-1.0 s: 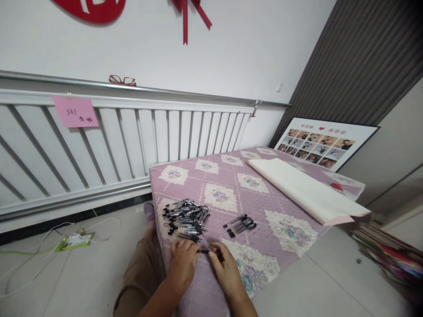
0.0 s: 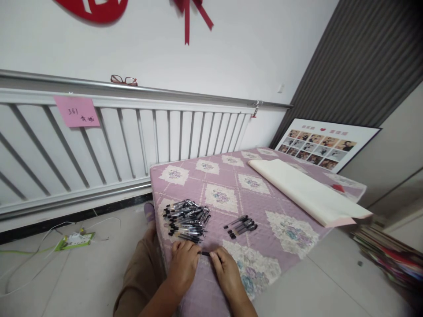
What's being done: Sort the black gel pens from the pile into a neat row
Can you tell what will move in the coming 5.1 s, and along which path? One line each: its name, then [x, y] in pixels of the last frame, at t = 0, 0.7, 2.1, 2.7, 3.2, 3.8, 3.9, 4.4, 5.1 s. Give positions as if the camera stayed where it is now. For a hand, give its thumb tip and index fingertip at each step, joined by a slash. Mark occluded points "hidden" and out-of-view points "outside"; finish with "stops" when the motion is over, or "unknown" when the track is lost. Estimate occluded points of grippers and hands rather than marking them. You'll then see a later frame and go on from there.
black gel pen: [196, 253] [192, 245] [191, 246] [194, 250] [199, 252] [208, 252] [208, 252] [211, 252] [251, 241]
clear pen cap with black clip: hidden hidden [222, 240] [219, 251] [212, 253] [223, 249] [223, 250] [224, 248] [263, 238]
left hand: [197, 253]/[202, 252] [191, 248]/[197, 243] [194, 248]/[199, 243] [196, 252]/[201, 249] [199, 255]/[204, 250] [198, 254]/[201, 256] [196, 254]/[200, 257] [196, 258]/[201, 255] [199, 259]/[201, 250]
right hand: [211, 251]/[212, 262] [211, 240]/[207, 241] [223, 241]/[222, 238] [220, 247]/[218, 247] [215, 251]/[213, 247] [223, 246]/[222, 243] [223, 247]/[221, 244] [223, 245]/[221, 242] [266, 233]/[267, 232]

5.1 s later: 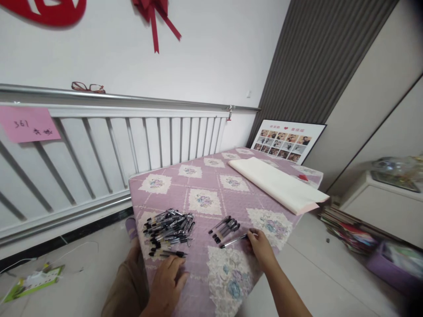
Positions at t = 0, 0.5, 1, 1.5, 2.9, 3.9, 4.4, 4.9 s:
black gel pen: [168, 254] [168, 254] [168, 254] [168, 254] [168, 260] [175, 260] stops
clear pen cap with black clip: [245, 236] [240, 231] stops
left hand: [184, 272]/[185, 262] [183, 273]/[183, 263] [183, 271]/[184, 263] [181, 266]/[186, 267] [174, 260]/[177, 257] [180, 261]/[187, 257] stops
right hand: [247, 230]/[247, 229] [241, 225]/[240, 226] [241, 224]/[241, 225] [234, 235]/[233, 235] [195, 241]/[192, 236] [201, 251]/[199, 249] [196, 255]/[194, 254] [194, 258]/[193, 257]

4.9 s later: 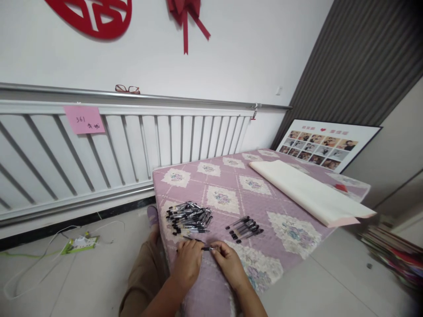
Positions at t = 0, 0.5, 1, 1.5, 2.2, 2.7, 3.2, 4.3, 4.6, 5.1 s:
right hand: [212, 248]/[211, 248] [211, 250]/[210, 250] [209, 247]/[208, 251] [209, 249]/[207, 248] [209, 250]/[207, 248] [209, 249]/[208, 250] [210, 248]/[209, 253] [215, 242]/[213, 244] [207, 234]/[204, 234] [202, 225]/[200, 226]

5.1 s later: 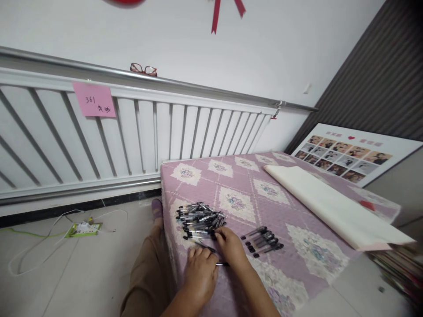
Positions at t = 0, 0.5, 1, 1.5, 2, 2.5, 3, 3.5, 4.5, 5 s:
black gel pen: [210, 263] [213, 263] [214, 262] [214, 262] [215, 261] [212, 261] [215, 261] [215, 262] [272, 261] [268, 257]
clear pen cap with black clip: hidden hidden [225, 224] [225, 229] [252, 256] [246, 261] [239, 262] [231, 265] [288, 259] [283, 255]
right hand: [217, 233]/[213, 234] [229, 241]/[225, 240] [223, 225]/[224, 219] [225, 233]/[221, 228] [250, 253]/[253, 245] [244, 261]/[247, 250] [241, 264]/[237, 253] [237, 267]/[231, 255] [295, 256]/[292, 254] [289, 251]/[286, 250]

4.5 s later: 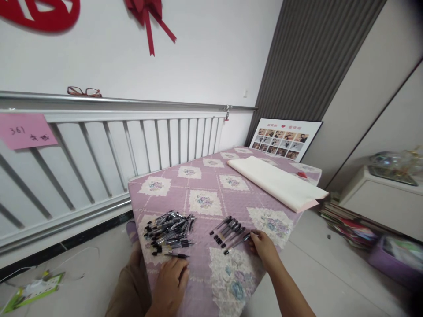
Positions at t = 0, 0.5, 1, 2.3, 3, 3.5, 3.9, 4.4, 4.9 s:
left hand: [185, 269]/[189, 267] [185, 269]/[189, 266] [186, 268]/[188, 266] [183, 266]/[189, 266] [184, 265]/[189, 265] [165, 235]/[170, 234] [151, 221]/[156, 220] [152, 222]/[157, 220] [177, 255]/[178, 255]
right hand: [250, 232]/[249, 231] [247, 229]/[246, 229] [246, 227]/[244, 228] [208, 263]/[204, 261] [208, 260]/[205, 257] [205, 260]/[205, 257] [174, 247]/[170, 251] [173, 248]/[171, 251] [202, 252]/[203, 250]

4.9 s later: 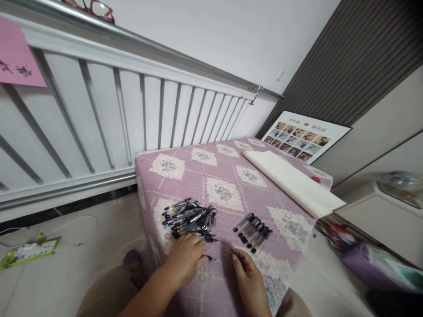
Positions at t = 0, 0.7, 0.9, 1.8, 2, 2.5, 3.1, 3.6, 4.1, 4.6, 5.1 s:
left hand: [205, 255]/[205, 254] [206, 259]/[206, 259] [206, 258]/[207, 259] [211, 261]/[212, 264] [212, 263]/[213, 264] [211, 263]/[213, 264] [211, 262]/[215, 262] [211, 262]/[216, 259] [210, 262]/[216, 259] [212, 263]/[216, 260] [213, 264]/[216, 262]
right hand: [233, 256]/[230, 251] [227, 260]/[225, 258] [225, 260]/[222, 259] [222, 262]/[220, 261] [222, 263]/[220, 263] [219, 259]/[219, 267] [220, 260]/[220, 268] [222, 260]/[219, 265] [220, 262]/[217, 257] [220, 262]/[217, 263] [220, 261]/[217, 265]

